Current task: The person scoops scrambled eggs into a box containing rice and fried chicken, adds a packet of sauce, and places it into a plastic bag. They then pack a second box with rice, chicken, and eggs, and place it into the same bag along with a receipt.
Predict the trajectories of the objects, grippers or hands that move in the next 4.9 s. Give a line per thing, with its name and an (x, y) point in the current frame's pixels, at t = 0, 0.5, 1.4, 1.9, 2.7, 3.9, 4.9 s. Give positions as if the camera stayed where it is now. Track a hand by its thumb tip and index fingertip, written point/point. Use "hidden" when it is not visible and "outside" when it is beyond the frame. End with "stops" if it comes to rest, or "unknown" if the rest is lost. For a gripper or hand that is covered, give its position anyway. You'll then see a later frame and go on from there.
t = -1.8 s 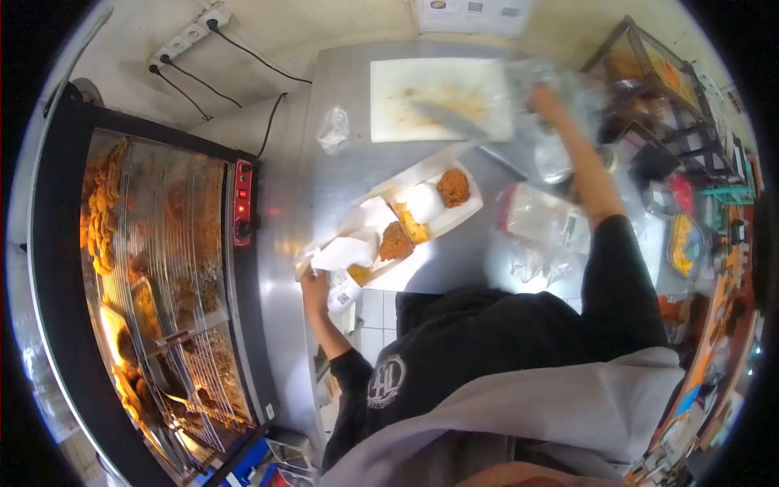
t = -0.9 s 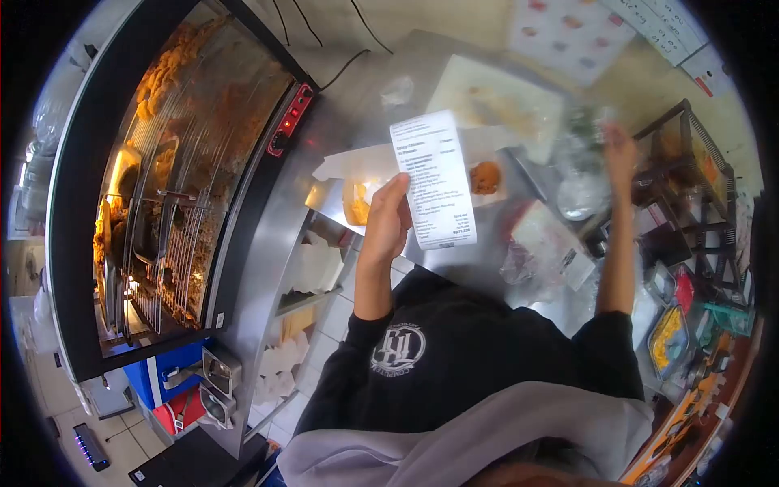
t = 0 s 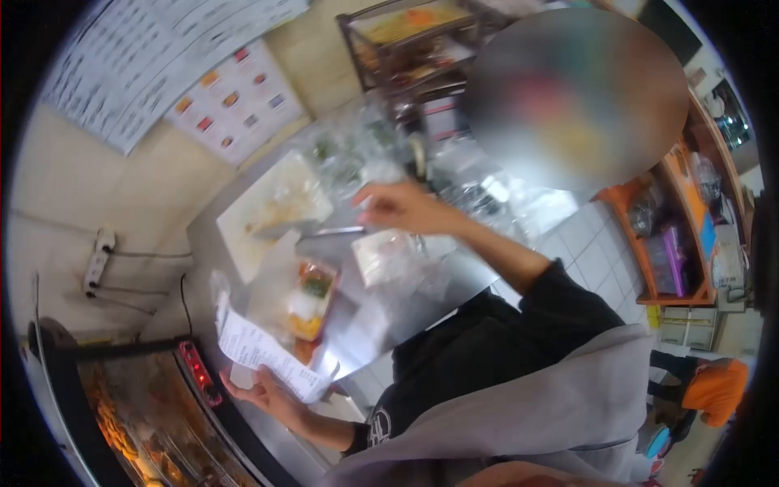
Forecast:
white printed receipt: (268, 353) (544, 69) (523, 56) (519, 122) (275, 473) (246, 421) (246, 367)
left hand: (258, 369)/(230, 368) (420, 213)/(407, 202) (442, 201)/(424, 198) (420, 290)/(392, 288) (281, 461)/(269, 462) (297, 389)/(267, 388) unknown
right hand: (368, 218)/(363, 208) (550, 73)/(553, 69) (525, 59)/(529, 57) (538, 56)/(541, 55) (401, 172)/(401, 162) (282, 388)/(280, 386) (276, 369)/(274, 365)

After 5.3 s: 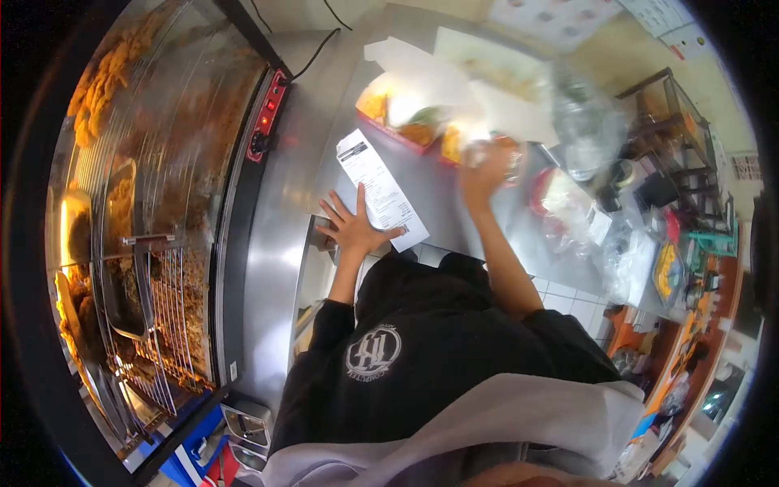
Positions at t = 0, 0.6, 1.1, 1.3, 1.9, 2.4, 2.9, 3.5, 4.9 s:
red and white meal box: (478, 146) (497, 172) (469, 205) (476, 205) (472, 204) (459, 200) (457, 209) (458, 216) (488, 194)
left hand: (402, 235)/(358, 187) (455, 240)/(453, 202) (409, 186)/(412, 172) (465, 176)/(461, 144) (464, 155)/(468, 149) (430, 160)/(425, 143) (426, 199)/(430, 178) (432, 248)/(457, 201) (490, 226)/(499, 218)
right hand: (467, 152)/(475, 150) (542, 187)/(536, 192) (525, 207)/(533, 209) (546, 195)/(565, 193) (532, 209)/(538, 212) (518, 190)/(521, 168) (499, 217)/(504, 199) (458, 259)/(498, 217) (620, 195)/(614, 203)

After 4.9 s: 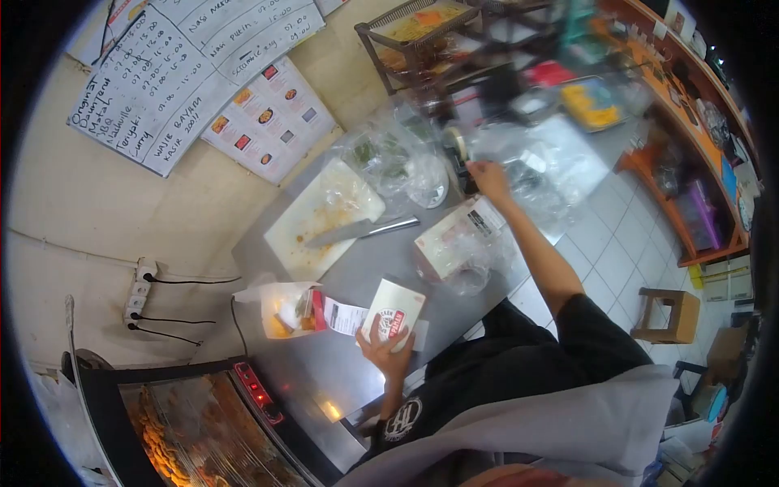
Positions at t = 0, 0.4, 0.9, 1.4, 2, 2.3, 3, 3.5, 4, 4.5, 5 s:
red and white meal box: (290, 309) (290, 309) (290, 309) (285, 317) (309, 325) (382, 324) (378, 325) (381, 329) (386, 329) stops
left hand: (411, 338)/(407, 331) (410, 329)/(405, 324) (407, 330)/(403, 329) (309, 327)/(295, 320) (291, 356)/(293, 354) (364, 358)/(355, 357) (322, 346)/(307, 340) (355, 350)/(337, 341) (382, 363)/(348, 338) (393, 368)/(393, 331) (376, 356)/(388, 331)
right hand: (470, 165)/(477, 173) (482, 189)/(485, 198) (410, 305)/(406, 296) (403, 308)/(392, 292) (329, 304)/(333, 301) (393, 274)/(396, 271) (381, 271)/(361, 258) (397, 294)/(385, 286) (428, 342)/(399, 301) (421, 340)/(391, 327) (419, 331)/(387, 321)

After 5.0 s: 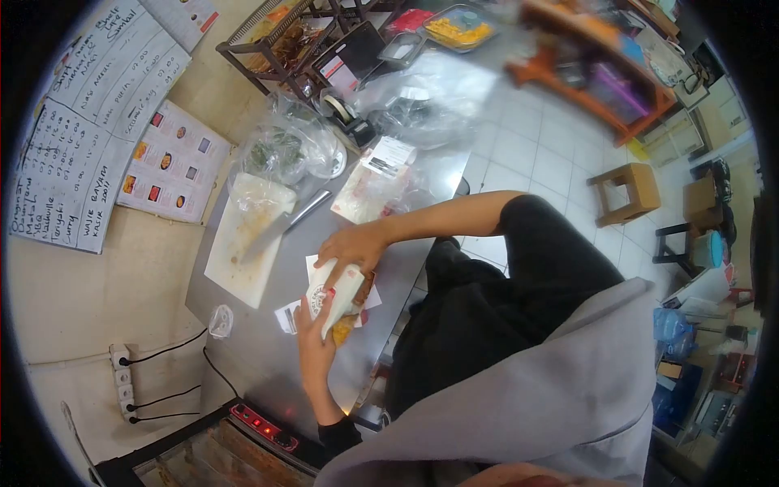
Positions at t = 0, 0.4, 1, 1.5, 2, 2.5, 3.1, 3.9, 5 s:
red and white meal box: (336, 296) (337, 299) (334, 294) (321, 288) stops
clear plastic carrier bag: hidden hidden hidden hidden hidden hidden (452, 76) (454, 70) (467, 161)
left hand: (337, 330)/(333, 298) (349, 329)/(338, 294) (357, 320)/(354, 307) (349, 302)/(343, 296) (346, 300)/(340, 298) (348, 299)/(336, 287) (411, 147)/(404, 136) (468, 81)/(443, 73) (500, 144)/(483, 144)
right hand: (367, 287)/(330, 290) (375, 295)/(333, 294) (335, 173)/(336, 172) (365, 131)/(367, 138) (369, 147)/(365, 144) (349, 285)/(331, 267) (439, 73)/(435, 66) (450, 46)/(451, 49) (454, 161)/(447, 165)

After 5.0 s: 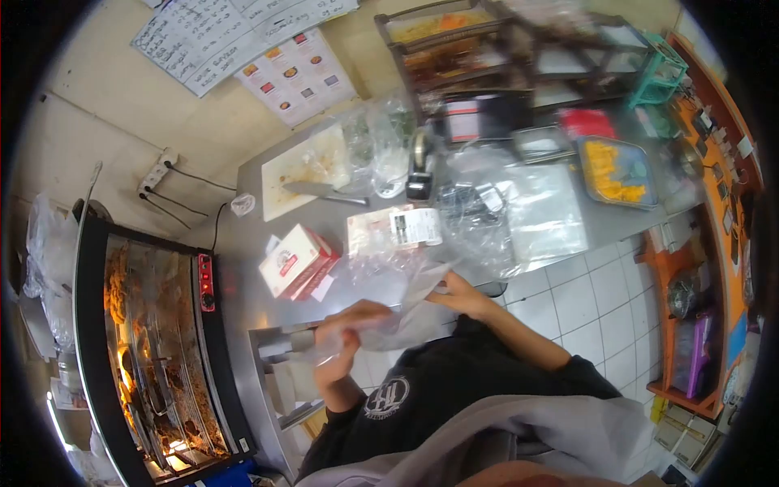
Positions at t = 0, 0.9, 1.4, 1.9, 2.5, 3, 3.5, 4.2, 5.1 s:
red and white meal box: (312, 275) (312, 275) (312, 275) (312, 275) (312, 275) (312, 275) (312, 275) (312, 275) (228, 312)
red and white meal box: (293, 261) (293, 261) (293, 261) (293, 261) (210, 222) (191, 331) (232, 304) (221, 304) hidden
clear plastic carrier bag: (396, 304) (332, 381) (302, 382) (349, 383) (208, 316) (245, 289) (233, 301) (246, 307) (239, 307)
left hand: (352, 334)/(376, 315) (290, 432)/(286, 439) (287, 425)/(278, 418) (308, 430)/(311, 425) (171, 344)/(167, 333) (228, 341)/(218, 335) (196, 340)/(185, 319) (212, 345)/(202, 321) (207, 337)/(195, 320)
right hand: (423, 286)/(423, 282) (315, 362)/(330, 357) (264, 375)/(260, 375) (304, 359)/(289, 352) (217, 238)/(178, 231) (210, 334)/(178, 328) (231, 318)/(221, 326) (236, 280)/(210, 254) (228, 323)/(201, 316)

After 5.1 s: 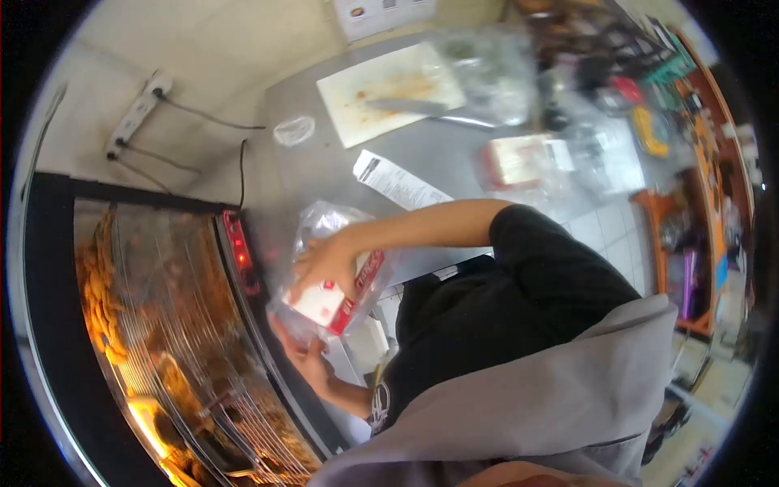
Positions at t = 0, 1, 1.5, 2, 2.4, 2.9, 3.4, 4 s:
red and white meal box: (333, 284) (433, 203) stops
clear plastic carrier bag: (326, 274) (422, 204) (436, 194) stops
small clear plastic bag: hidden hidden hidden (612, 117) (645, 131) (610, 148) (614, 165) (634, 148)
left hand: (317, 336)/(277, 315) (411, 243)/(392, 194) (441, 229)/(417, 198) (585, 167)/(585, 151) (633, 135)/(633, 122) (611, 118)/(594, 130) (609, 114)/(604, 132) (631, 132)/(610, 133)
right hand: (354, 300)/(292, 304) (577, 88)/(582, 64) (616, 83)/(614, 78) (617, 107)/(616, 107) (658, 135)/(655, 136) (627, 117)/(625, 101) (644, 123)/(643, 119) (643, 151)/(642, 152)

